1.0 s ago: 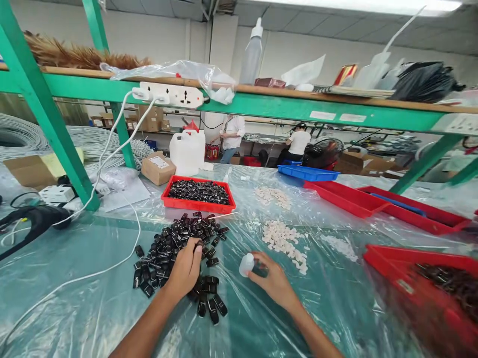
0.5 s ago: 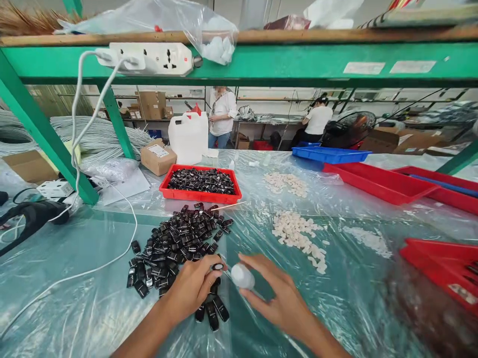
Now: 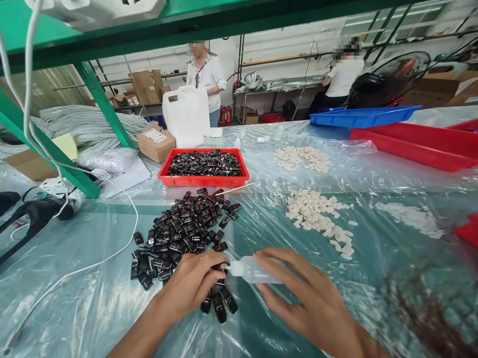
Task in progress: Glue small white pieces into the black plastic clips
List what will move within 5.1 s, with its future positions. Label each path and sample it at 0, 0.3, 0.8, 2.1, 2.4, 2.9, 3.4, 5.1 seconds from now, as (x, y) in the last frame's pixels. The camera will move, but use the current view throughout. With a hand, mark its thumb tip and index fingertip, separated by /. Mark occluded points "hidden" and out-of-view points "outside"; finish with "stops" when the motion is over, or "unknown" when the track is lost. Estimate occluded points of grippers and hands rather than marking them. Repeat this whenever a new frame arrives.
translucent glue squeeze bottle: (258, 270) (262, 271) (268, 284) (287, 257) (270, 251) (260, 265) (259, 265) (270, 288)
right hand: (264, 275)/(247, 260) (265, 280)/(250, 255) (276, 303)/(268, 278) (280, 262)/(278, 248) (274, 247)/(262, 246) (259, 266)/(251, 256) (252, 267)/(251, 260) (269, 314)/(263, 286)

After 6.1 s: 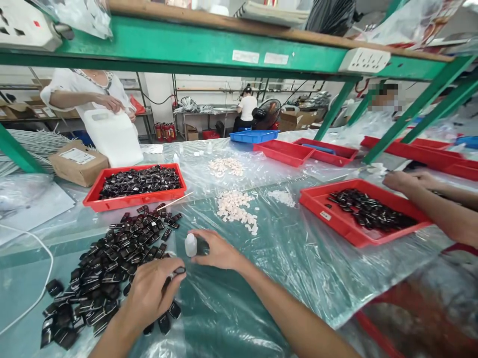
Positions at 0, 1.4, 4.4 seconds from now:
black plastic clip: (178, 271) (182, 276) (201, 288)
small white piece: hidden (187, 268) (206, 284)
left hand: (182, 271)/(182, 261) (188, 283)/(185, 277) (200, 297)/(203, 288)
right hand: (193, 248)/(193, 235) (188, 267)/(185, 270) (204, 289)/(209, 291)

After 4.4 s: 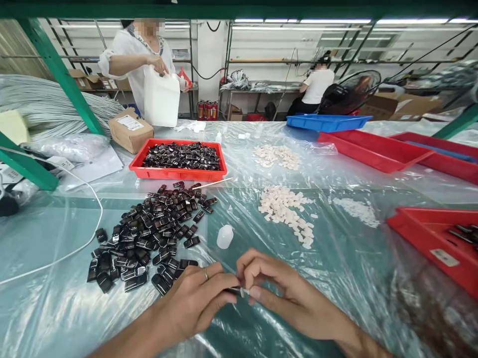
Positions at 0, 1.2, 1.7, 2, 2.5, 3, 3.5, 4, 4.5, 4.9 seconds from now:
translucent glue squeeze bottle: (225, 237) (225, 237) (225, 237) (225, 237) (225, 237) (225, 237) (224, 251) (242, 250) (240, 251) (243, 255)
black plastic clip: (235, 290) (232, 295) (229, 298) (194, 251) hidden hidden hidden hidden hidden hidden
small white piece: (243, 291) (239, 296) (234, 299) hidden hidden hidden hidden hidden hidden hidden
right hand: (241, 297)/(247, 301) (238, 308)/(244, 301) (231, 326)/(240, 296) (248, 263)/(242, 261) (255, 232)/(254, 238) (230, 250)/(225, 237) (223, 257)/(219, 245) (241, 258)/(231, 244) (243, 260)/(234, 240) (248, 262)/(236, 248)

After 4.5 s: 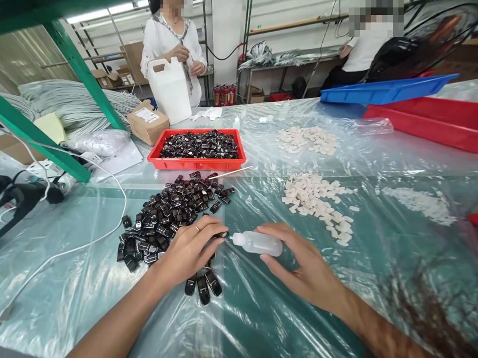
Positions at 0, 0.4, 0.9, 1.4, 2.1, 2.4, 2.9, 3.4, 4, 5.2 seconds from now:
translucent glue squeeze bottle: (258, 243) (263, 247) (273, 265) (277, 266) (296, 251) (284, 246) (275, 257) (277, 271) (279, 272) (265, 234)
black plastic clip: (222, 235) (227, 239) (232, 245) (234, 249) (228, 248) (221, 251) (223, 240) (228, 249) (231, 254) (218, 243)
left hand: (223, 240)/(228, 231) (223, 241)/(230, 233) (226, 249)/(236, 240) (226, 251)/(239, 244) (225, 251)/(234, 243) (237, 262)/(232, 248) (222, 246)/(227, 238) (227, 251)/(232, 247) (227, 253)/(236, 252) (223, 250)/(226, 239)
right hand: (262, 252)/(251, 231) (268, 255)/(254, 240) (280, 273)/(266, 262) (278, 279)/(264, 251) (288, 259)/(286, 242) (285, 246)/(273, 239) (267, 262)/(267, 247) (278, 277)/(262, 265) (288, 278)/(263, 263) (264, 240)/(263, 223)

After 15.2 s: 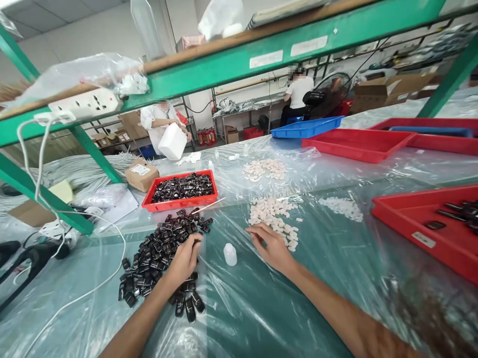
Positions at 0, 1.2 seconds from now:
right hand: (258, 232)/(244, 235) (241, 261)/(236, 253)

